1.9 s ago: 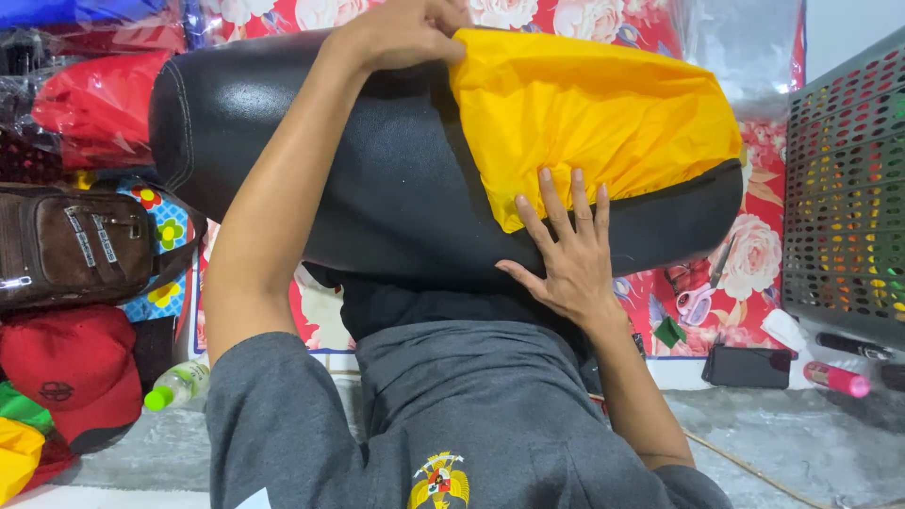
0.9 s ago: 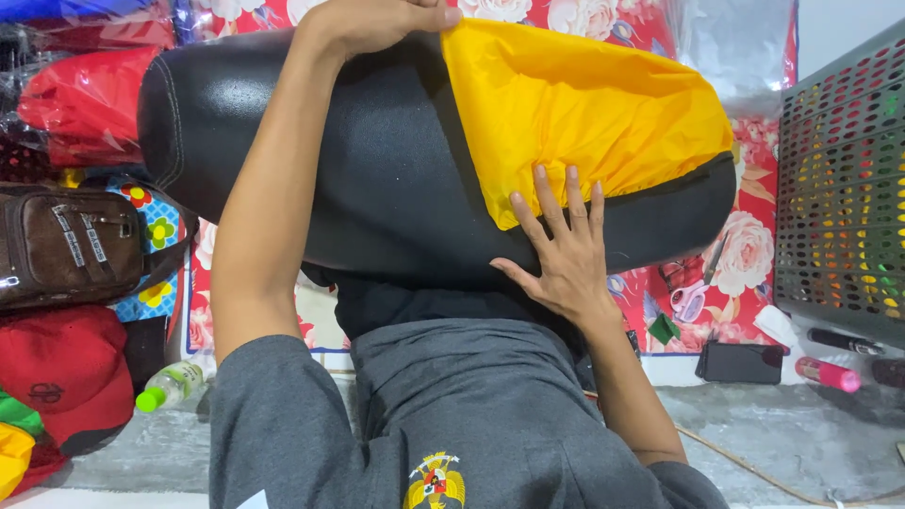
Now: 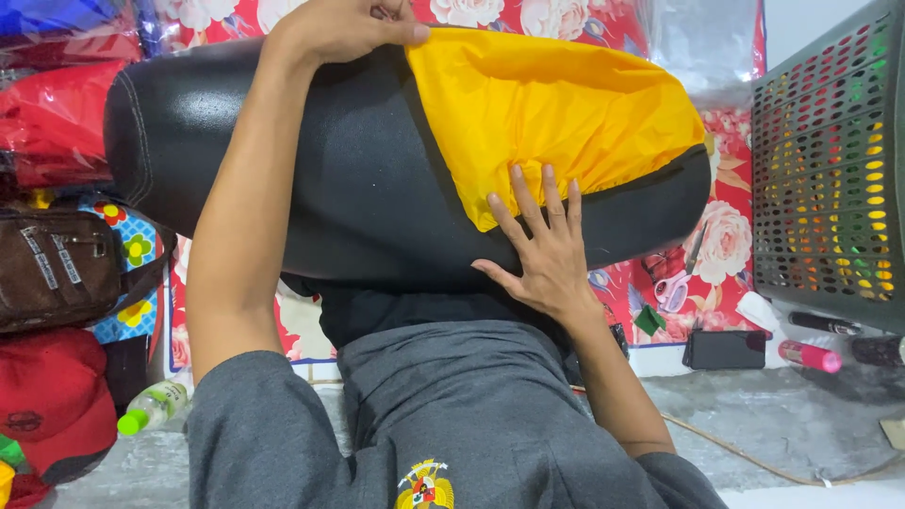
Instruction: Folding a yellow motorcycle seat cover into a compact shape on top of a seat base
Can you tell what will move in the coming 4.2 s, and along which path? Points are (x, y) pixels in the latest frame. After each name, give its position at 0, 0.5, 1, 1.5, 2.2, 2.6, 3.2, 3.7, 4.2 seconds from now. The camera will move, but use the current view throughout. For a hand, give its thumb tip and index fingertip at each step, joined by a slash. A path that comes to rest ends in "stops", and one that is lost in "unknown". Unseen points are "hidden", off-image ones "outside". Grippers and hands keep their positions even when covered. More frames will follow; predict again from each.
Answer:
yellow seat cover with black trim: (549, 116) (549, 120) (546, 115) (561, 110) (595, 100) (554, 105) (541, 110) (545, 110) (547, 115)
left hand: (421, 31)/(412, 34) (425, 20)/(420, 16) (441, 4)/(418, 24) outside (549, 190)/(542, 159) (503, 224)/(502, 206) (486, 215)/(483, 200) (470, 194)/(467, 167) (421, 65)/(449, 46)
right hand: (472, 259)/(488, 192) (475, 259)/(495, 193) (477, 260)/(495, 193) (483, 257)/(502, 189) (577, 239)/(605, 205) (703, 166)/(722, 136) (670, 187)/(679, 169) (667, 195)/(672, 175) (663, 201)/(668, 181)

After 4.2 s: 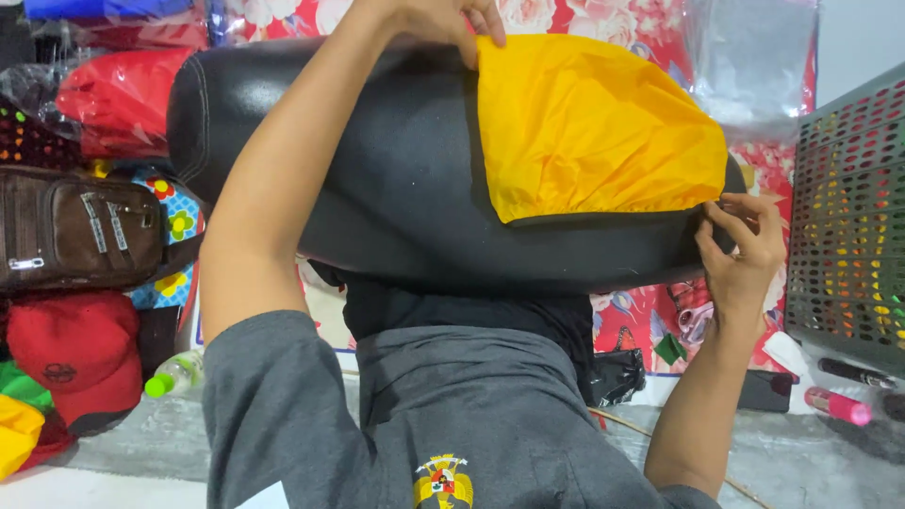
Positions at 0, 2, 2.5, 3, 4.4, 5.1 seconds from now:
yellow seat cover with black trim: (591, 130) (583, 139) (583, 135) (584, 129) (541, 137) (514, 142)
right hand: (701, 226)/(709, 207) (706, 227)/(712, 204) (710, 228)/(717, 205) (712, 225)/(719, 205) (571, 314)/(570, 303) (468, 332)/(459, 328)

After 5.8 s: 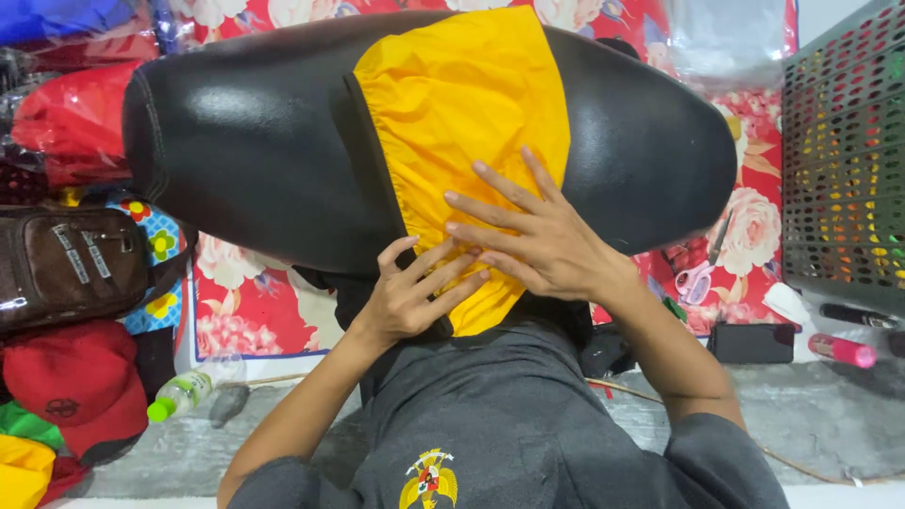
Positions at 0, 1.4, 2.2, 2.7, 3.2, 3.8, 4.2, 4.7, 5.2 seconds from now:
yellow seat cover with black trim: (467, 148) (466, 117) (450, 114) (452, 116) (458, 117) (465, 126) (466, 124) (455, 126) (463, 129)
left hand: (464, 294)/(488, 271) (442, 198)/(415, 195) (405, 182)/(382, 164) (400, 180)/(388, 179) (430, 233)/(379, 200) (400, 226)/(394, 203) (400, 230)/(393, 198) (407, 221)/(395, 197) (412, 233)/(402, 215)
right hand: (487, 253)/(449, 226) (442, 155)/(428, 150) (433, 141)/(428, 135) (440, 151)/(443, 148) (466, 135)/(456, 132) (491, 141)/(482, 135) (473, 147)/(468, 132) (465, 159)/(461, 125) (436, 158)/(443, 131)

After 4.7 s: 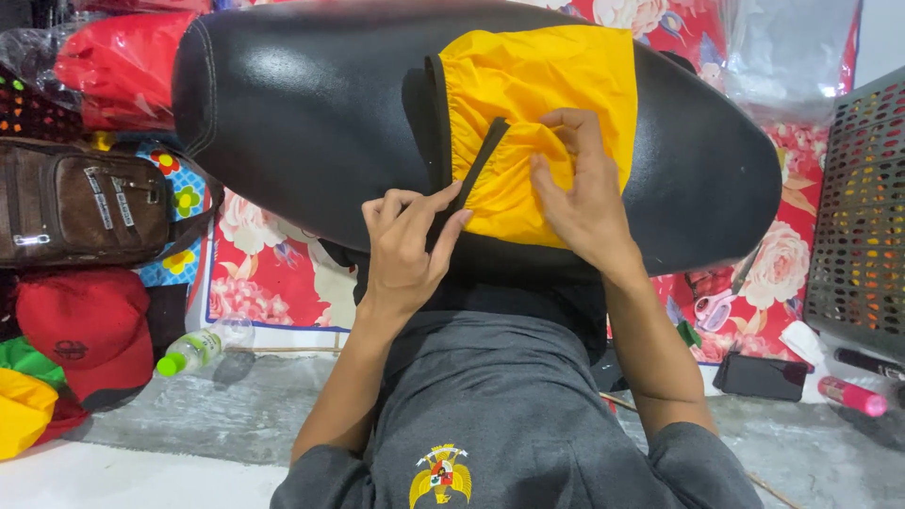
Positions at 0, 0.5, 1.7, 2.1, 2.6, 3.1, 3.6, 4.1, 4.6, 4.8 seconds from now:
yellow seat cover with black trim: (537, 120) (544, 124) (555, 128) (559, 128) (565, 119) (567, 110) (561, 108) (561, 105) (557, 108) (564, 106)
left hand: (470, 210)/(462, 185) (472, 223)/(466, 204) (459, 231)/(508, 197) (463, 219)/(514, 205) (504, 159)/(501, 141) (512, 86)/(496, 75) (521, 88)/(506, 64) (500, 74)/(507, 48) (509, 69)/(496, 61) (509, 71)/(494, 63)
right hand: (541, 156)/(545, 119) (510, 150)/(522, 124) (520, 159)/(523, 147) (528, 159)/(532, 148) (603, 152)/(575, 161) (619, 108)/(637, 74) (616, 93)/(627, 79) (618, 97)/(617, 79) (617, 105)/(611, 64) (643, 94)/(653, 72)

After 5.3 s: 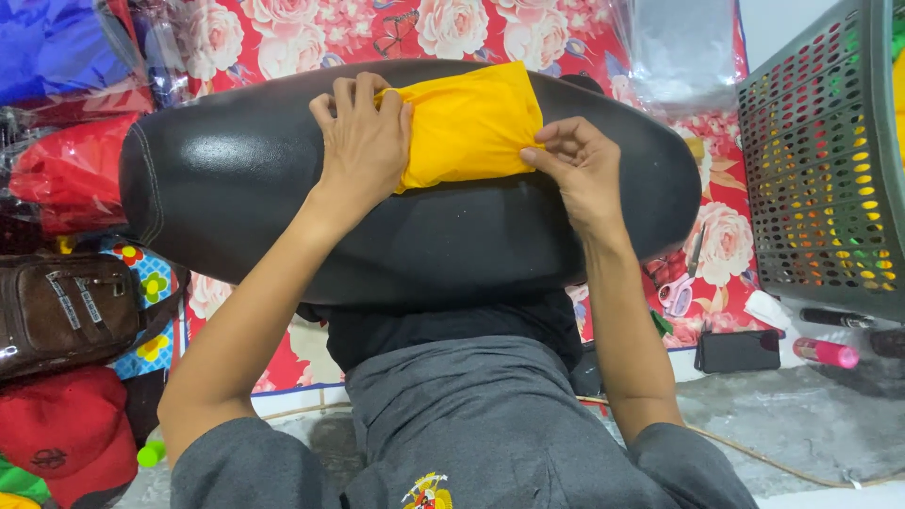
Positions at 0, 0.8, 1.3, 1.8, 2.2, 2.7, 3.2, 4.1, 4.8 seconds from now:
yellow seat cover with black trim: (464, 127) (465, 128) (461, 129) (461, 129) (462, 124) (456, 124) (456, 126) (458, 53) (505, 159)
left hand: (407, 102)/(397, 101) (408, 102)/(394, 98) (407, 106)/(396, 100) (409, 106)/(389, 96) (404, 98)/(389, 94) (407, 139)/(368, 98) (406, 150)/(365, 105) (442, 124)/(456, 66) (528, 288)/(547, 215)
right hand: (526, 158)/(539, 138) (496, 90)/(522, 77) (496, 108)/(508, 74) (490, 95)/(515, 56) (443, 140)/(441, 84) (442, 145)/(438, 88) (444, 146)/(438, 84) (450, 216)/(455, 156) (526, 225)/(545, 237)

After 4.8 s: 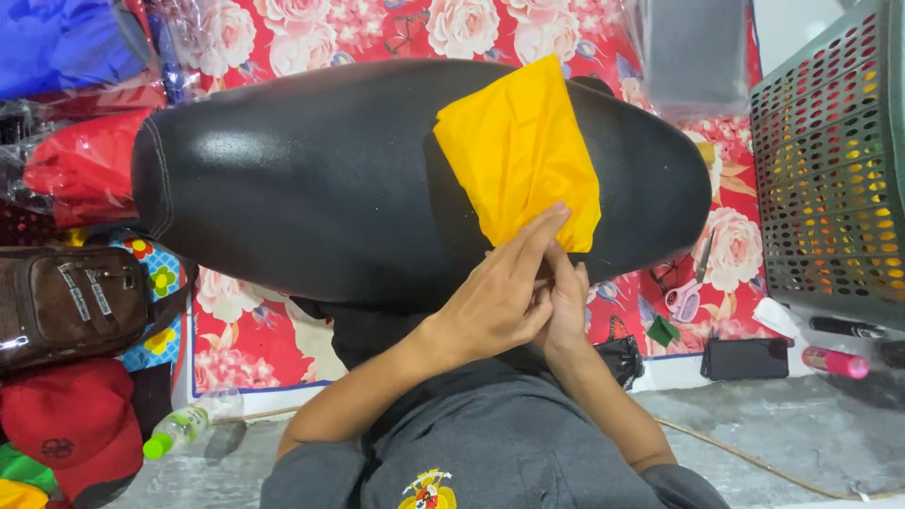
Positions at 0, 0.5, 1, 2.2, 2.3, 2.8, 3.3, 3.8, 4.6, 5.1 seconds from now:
yellow seat cover with black trim: (520, 158) (520, 179) (525, 192) (502, 208) (504, 205) (502, 210) (499, 224) (491, 221) (486, 225) (497, 229)
left hand: (539, 287)/(562, 214) (428, 175)/(401, 129) (441, 197)/(439, 191) (407, 211)/(405, 205) (409, 212)/(410, 200) (404, 208)/(411, 201) (429, 259)/(411, 250) (403, 234)/(406, 245) (396, 245)/(398, 252) (416, 265)/(413, 254)
right hand: (539, 225)/(557, 238) (564, 236)/(562, 221) (573, 241)/(570, 224) (561, 246)/(551, 227) (564, 243)/(554, 225) (561, 252)/(553, 230) (554, 256)/(543, 236) (550, 255)/(539, 234) (543, 259)/(534, 238) (553, 256)/(541, 236)

